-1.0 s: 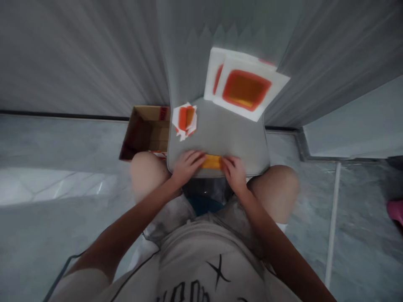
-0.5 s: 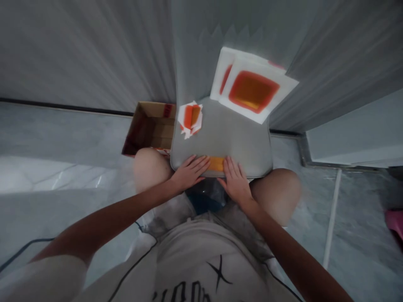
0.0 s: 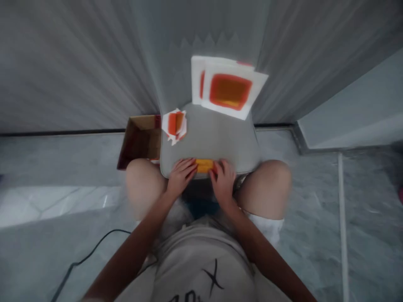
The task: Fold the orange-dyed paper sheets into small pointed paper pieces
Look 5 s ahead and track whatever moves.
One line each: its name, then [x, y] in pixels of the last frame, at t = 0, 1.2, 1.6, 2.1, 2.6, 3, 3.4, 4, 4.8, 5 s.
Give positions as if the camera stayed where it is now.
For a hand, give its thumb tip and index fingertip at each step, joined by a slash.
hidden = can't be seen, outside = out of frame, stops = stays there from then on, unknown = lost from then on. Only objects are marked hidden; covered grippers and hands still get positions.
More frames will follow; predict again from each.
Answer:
folded orange paper with white tips: [204, 165] [208, 166] [200, 174] [198, 173] [206, 176] [210, 174] [212, 174] [217, 179] stops
left hand: [195, 170]/[198, 163] [192, 173]/[185, 168] [205, 183]/[206, 186] [200, 180]/[202, 181] [205, 183]/[208, 179] [208, 184]/[209, 182] [215, 194]/[213, 190] [217, 200]/[216, 195] [215, 196]/[214, 191] [215, 198]/[214, 191]
right hand: [213, 169]/[215, 161] [216, 179]/[212, 180] [210, 189]/[206, 189] [205, 192]/[205, 188] [213, 185]/[212, 186] [216, 185]/[216, 183] [218, 184]/[217, 182] [221, 188]/[220, 185] stops

